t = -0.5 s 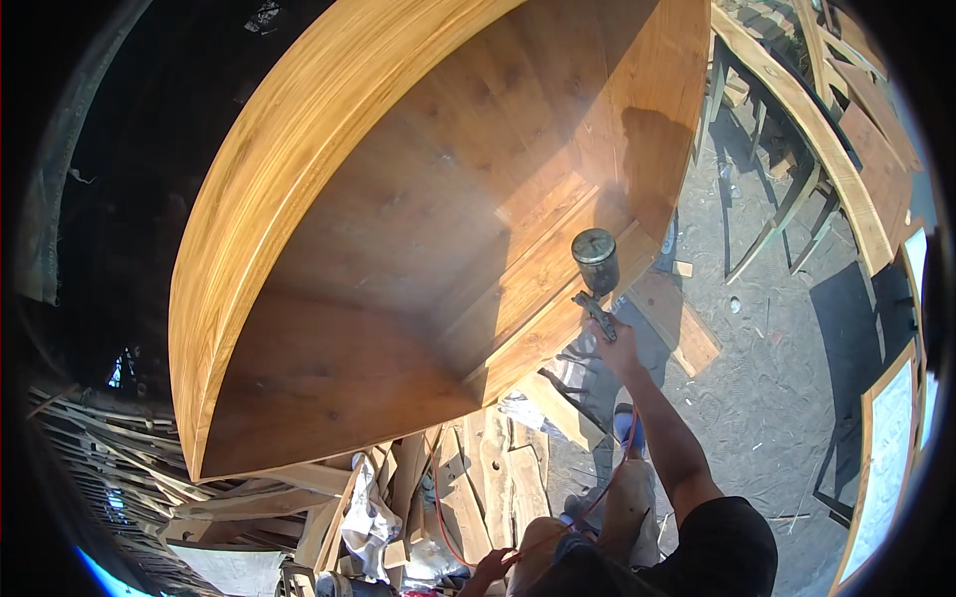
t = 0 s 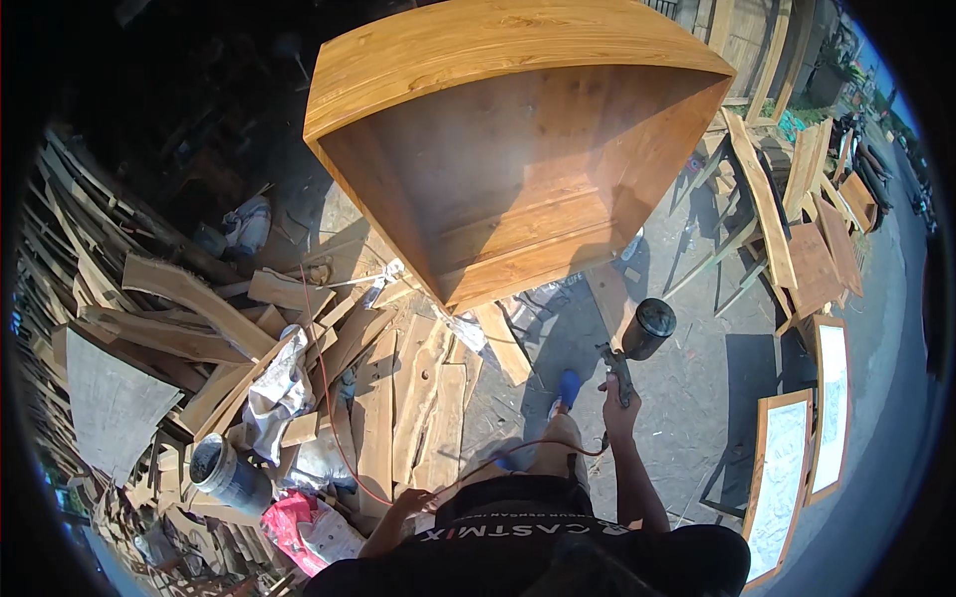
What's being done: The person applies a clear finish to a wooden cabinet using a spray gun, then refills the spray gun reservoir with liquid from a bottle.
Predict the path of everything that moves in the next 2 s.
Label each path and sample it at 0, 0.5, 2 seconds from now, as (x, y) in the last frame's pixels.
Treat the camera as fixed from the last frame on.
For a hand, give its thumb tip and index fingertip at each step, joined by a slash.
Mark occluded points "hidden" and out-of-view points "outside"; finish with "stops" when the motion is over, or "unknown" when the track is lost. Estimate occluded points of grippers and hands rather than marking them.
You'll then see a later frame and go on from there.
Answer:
spray gun with dark cup: (633, 348) (632, 386) (737, 319)
red air hose: (505, 452) (533, 491) (568, 414)
left hand: (434, 500)/(437, 498) (513, 461)/(526, 457) (482, 411)/(472, 406)
right hand: (611, 376)/(607, 377) (607, 419)/(598, 420) (706, 334)/(686, 341)

